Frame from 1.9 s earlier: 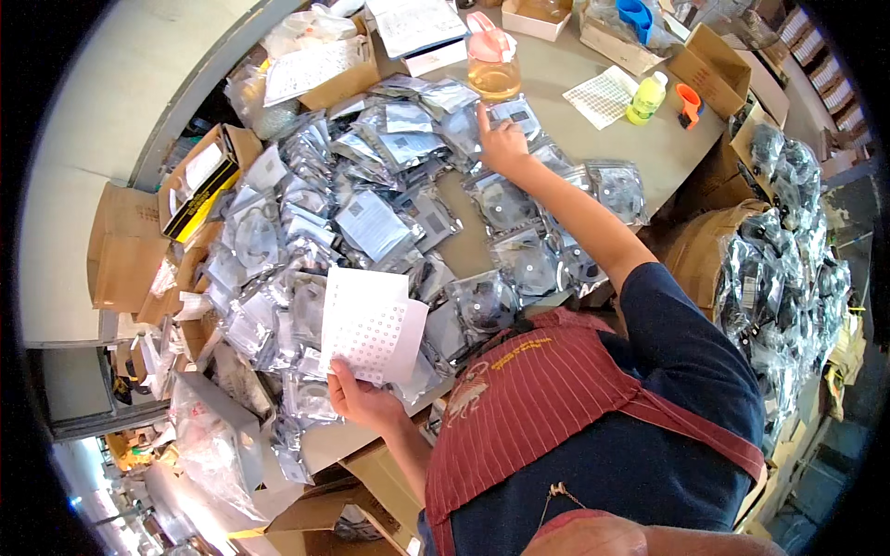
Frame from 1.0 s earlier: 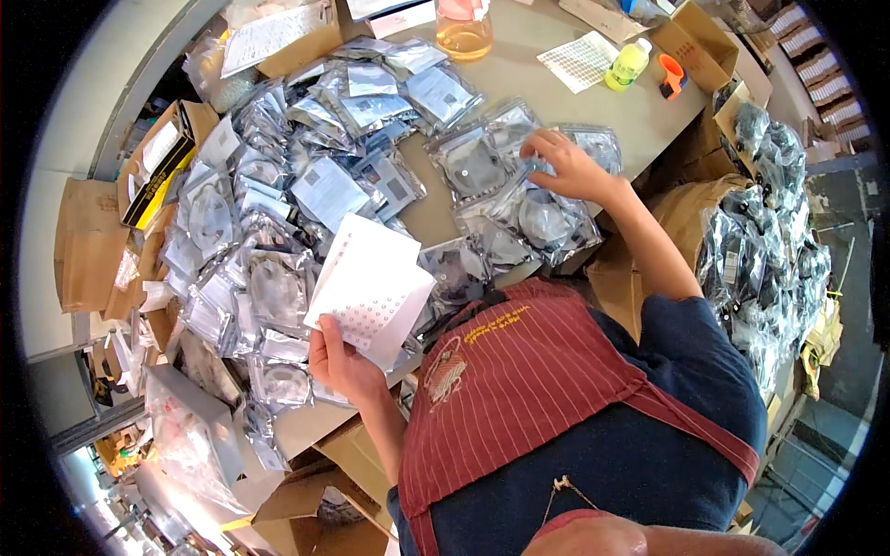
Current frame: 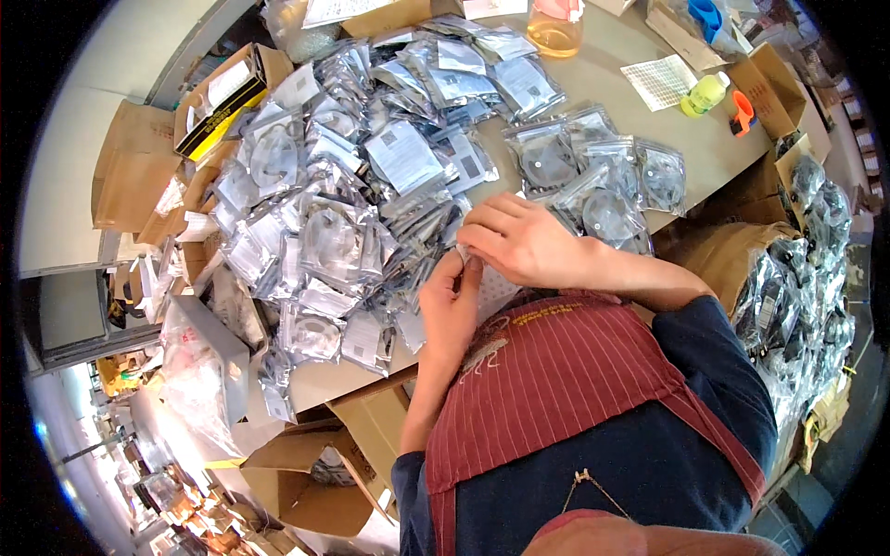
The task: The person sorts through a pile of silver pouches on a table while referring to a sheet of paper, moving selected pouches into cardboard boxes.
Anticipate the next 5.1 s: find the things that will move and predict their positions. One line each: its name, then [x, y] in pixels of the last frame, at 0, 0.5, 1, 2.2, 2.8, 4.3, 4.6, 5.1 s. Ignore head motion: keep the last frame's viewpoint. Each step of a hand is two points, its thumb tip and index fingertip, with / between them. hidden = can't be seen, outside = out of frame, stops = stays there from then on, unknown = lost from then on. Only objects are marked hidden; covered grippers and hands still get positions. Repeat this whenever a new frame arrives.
white sticker sheets: [489, 282] [482, 254] [432, 245] [409, 275] [390, 267] [462, 253] [474, 257] [482, 260]
left hand: [475, 262]/[475, 263] [446, 259]/[453, 251] [395, 271]/[396, 259] [374, 305]/[377, 293] [357, 304]/[361, 293] [421, 266]/[427, 257] [447, 274]/[445, 264] [451, 284]/[444, 265]
right hand: [489, 253]/[475, 239] [482, 162]/[476, 149] [462, 71]/[426, 31] [548, 111]/[534, 61] [527, 82]/[546, 39] [549, 189]/[551, 181] [525, 180]/[523, 171] [501, 245]/[482, 219]

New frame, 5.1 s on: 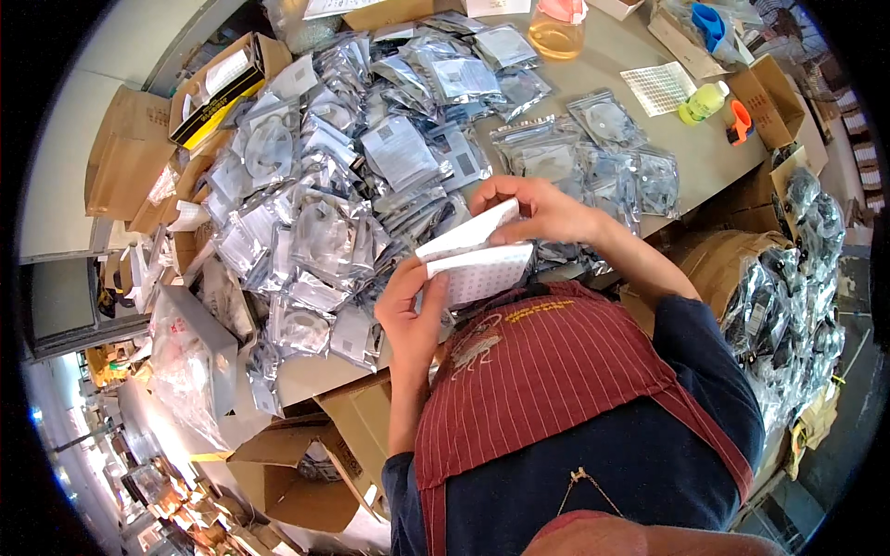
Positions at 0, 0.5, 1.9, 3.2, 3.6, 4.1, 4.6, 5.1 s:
white sticker sheets: [477, 257] [481, 266] [424, 287] [426, 286] [425, 284] [421, 283] [404, 286] [408, 279]
silver pouch: hidden hidden [614, 230] [614, 230] [613, 232] [636, 204] [582, 182] [588, 204]
silver pouch: [545, 161] [545, 161] [545, 161] [545, 161] [545, 161] [545, 161] [545, 161] [536, 183]
left hand: [445, 279]/[439, 260] [443, 278]/[441, 265] [386, 280]/[382, 266] [383, 284]/[384, 273] [382, 281]/[379, 267] [377, 282]/[378, 269] [359, 294]/[361, 288] [360, 291]/[363, 287]
right hand: [496, 242]/[478, 215] [499, 241]/[503, 235] [621, 121]/[625, 122] [614, 225]/[602, 212] [617, 219]/[634, 203] [657, 207]/[664, 201] [566, 148]/[569, 144] [559, 168]/[562, 161]

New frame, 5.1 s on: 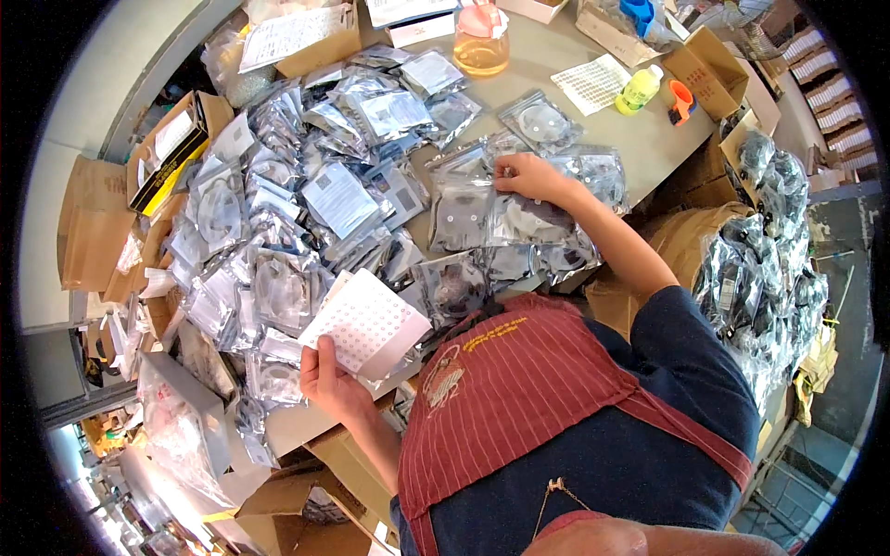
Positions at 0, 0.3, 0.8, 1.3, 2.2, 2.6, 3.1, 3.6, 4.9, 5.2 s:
white sticker sheets: [364, 324] [353, 329] [325, 356] [256, 524] [361, 385] [363, 356] [385, 343] [411, 343] [448, 320] [411, 323]
silver pouch: [540, 122] [540, 122] [525, 100] [316, 484] hidden hidden hidden hidden hidden hidden
silver pouch: [530, 218] [561, 160] [573, 157] [393, 423] hidden hidden hidden hidden hidden hidden
silver pouch: [464, 213] [500, 146] hidden hidden hidden hidden hidden hidden hidden hidden
left hand: [321, 343]/[324, 339] [309, 347]/[313, 345] [287, 382]/[284, 373] outside [336, 381]/[334, 376] [339, 364]/[335, 356] [374, 350]/[364, 338] [381, 337]/[375, 319] [411, 332]/[419, 320] [375, 347]/[374, 333]
right hand: [498, 186]/[501, 178] [535, 127]/[533, 123] [564, 104]/[564, 105] [356, 405]/[350, 390] [351, 369]/[329, 363] [384, 328]/[359, 312] [389, 312]/[361, 311] [419, 310]/[397, 301] [475, 182]/[476, 182] [484, 169]/[488, 161]

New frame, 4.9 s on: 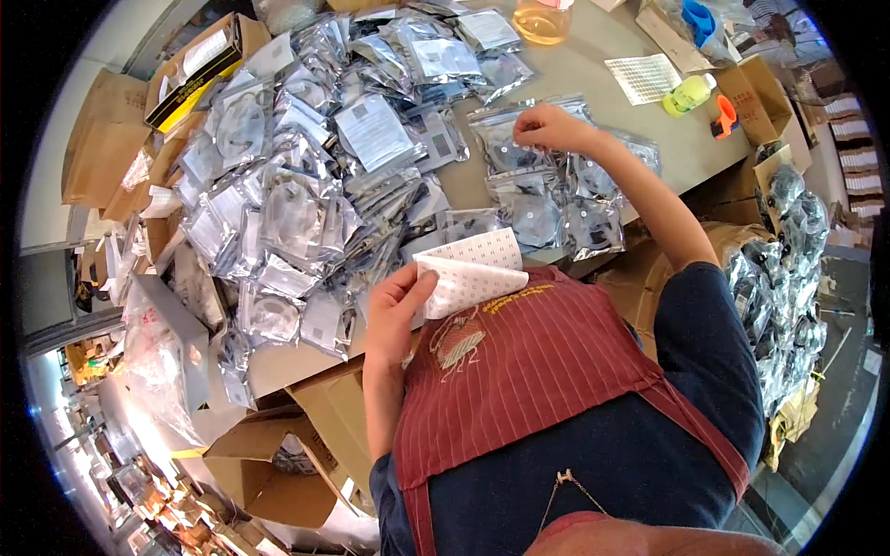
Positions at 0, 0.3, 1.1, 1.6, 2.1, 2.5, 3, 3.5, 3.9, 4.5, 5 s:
white sticker sheets: [470, 272] [431, 268] [381, 293] [410, 290] [453, 274] [469, 275] [460, 279] [463, 274] [437, 267] [432, 268] [439, 257]
left hand: [429, 277]/[439, 267] [387, 287]/[388, 273] [340, 311]/[340, 295] [382, 306]/[379, 293] [422, 290]/[417, 276] [434, 287]/[431, 275] [435, 279]/[433, 269] [427, 268]/[426, 254] [391, 264]/[393, 251] [387, 267]/[390, 255] [389, 257]/[395, 246]
right hand: [518, 142]/[518, 142] [527, 133]/[532, 126] [510, 233]/[503, 215] [486, 211]/[489, 192] [462, 268]/[454, 244] [465, 254]/[461, 234] [471, 252]/[463, 237] [506, 245]/[498, 233] [608, 170]/[613, 168] [606, 212]/[605, 205] [635, 179]/[642, 170]

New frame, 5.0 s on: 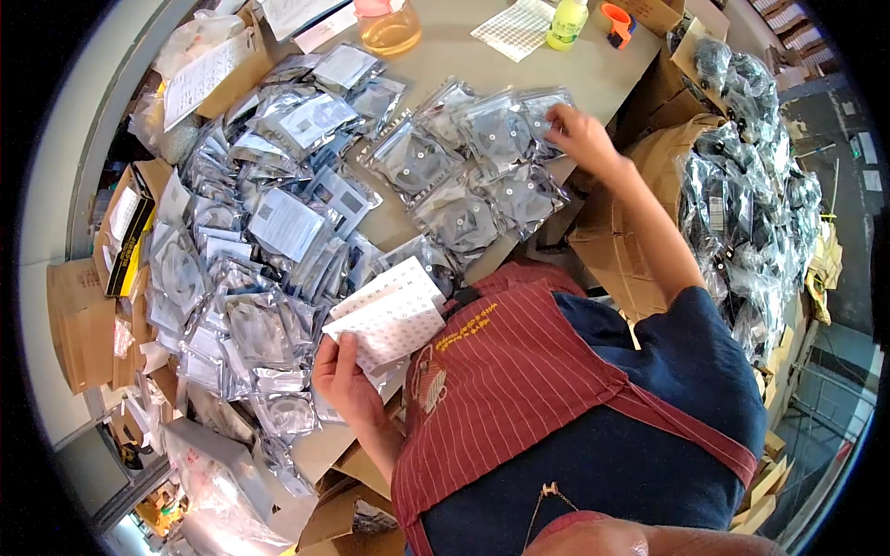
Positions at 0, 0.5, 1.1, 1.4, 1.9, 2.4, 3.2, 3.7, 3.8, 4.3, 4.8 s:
white sticker sheets: [388, 314] [437, 284] [447, 292] [455, 290] [431, 275] [343, 323] [342, 333] [333, 331] [327, 338] [319, 336] [312, 360]
silver pouch: [496, 132] [496, 132] [496, 132] [496, 132] [496, 132] [465, 129] [483, 215] stops
silver pouch: [547, 117] [547, 117] [547, 117] [547, 117] [547, 117] [547, 117] [547, 117] [547, 117] [547, 117] [547, 117] [420, 169]
silver pouch: [446, 108] [446, 108] [446, 108] [446, 108] [446, 108] [446, 108] [446, 108] [445, 115] [451, 106] [534, 114] [404, 155]
left hand: [344, 336]/[345, 322] [402, 309]/[397, 295] [432, 298]/[425, 283] [429, 296]/[425, 285] [391, 299]/[390, 286] [312, 366]/[308, 355] [308, 374]/[305, 361] [300, 373]/[298, 361] [298, 383]/[297, 372] [292, 381]/[291, 369] [291, 406]/[289, 390]
right hand: [551, 135]/[554, 122] [563, 109]/[560, 85] [428, 268]/[424, 251] [434, 262]/[429, 249] [509, 127]/[485, 63] [501, 84]/[486, 17] [475, 93]/[494, 84] [452, 123]/[469, 91] [459, 108]/[477, 80] [548, 120]/[570, 91] [411, 153]/[425, 127]

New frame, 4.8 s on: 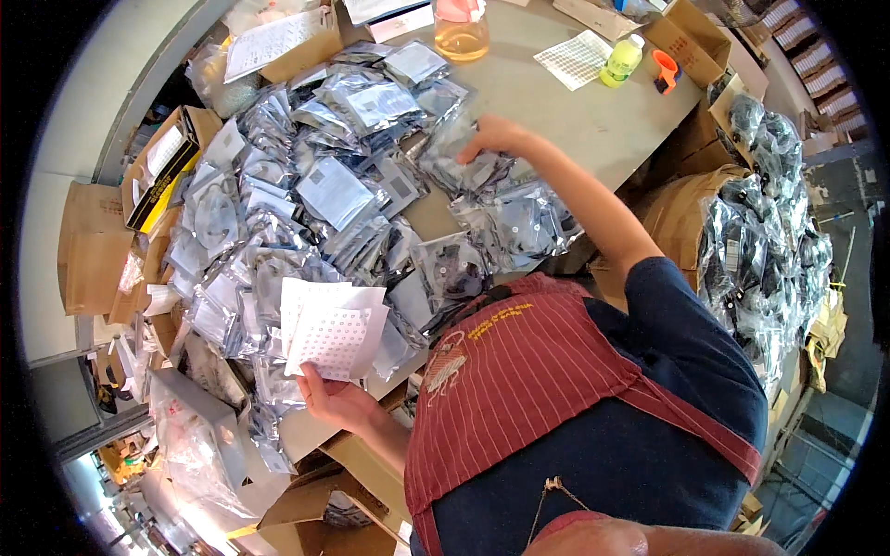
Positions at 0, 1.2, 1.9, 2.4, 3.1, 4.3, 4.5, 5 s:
white sticker sheets: [332, 328] [340, 323] [332, 392] [347, 459] outside [335, 496] [317, 460] [293, 400]
silver pouch: [526, 222] [527, 229] [574, 181] [475, 296] hidden hidden hidden hidden
silver pouch: [460, 153] [503, 207] [560, 193] [409, 371] hidden hidden hidden hidden
silver pouch: [453, 175] [495, 209] [556, 180] [429, 325] hidden hidden hidden hidden
silver pouch: [484, 234] [507, 236] [519, 153] [337, 359] hidden hidden hidden hidden
silver pouch: [562, 222] [558, 250] [570, 204] [481, 327] hidden hidden hidden hidden
silver pouch: [452, 267] [452, 267] [452, 267] [452, 267] [452, 267] [411, 315] [468, 190] [484, 177]
left hand: [301, 369]/[301, 354] [305, 362]/[303, 346] [317, 435]/[310, 420] [349, 497]/[339, 484] outside [342, 533]/[329, 524] [319, 502]/[306, 490] [276, 449]/[269, 436]
right hand: [465, 154]/[480, 134] [550, 241]/[540, 197] [611, 169]/[573, 136] [595, 329]/[501, 318] [386, 312]/[365, 296] [442, 304]/[439, 298] [509, 211]/[513, 197] [438, 320]/[421, 301]

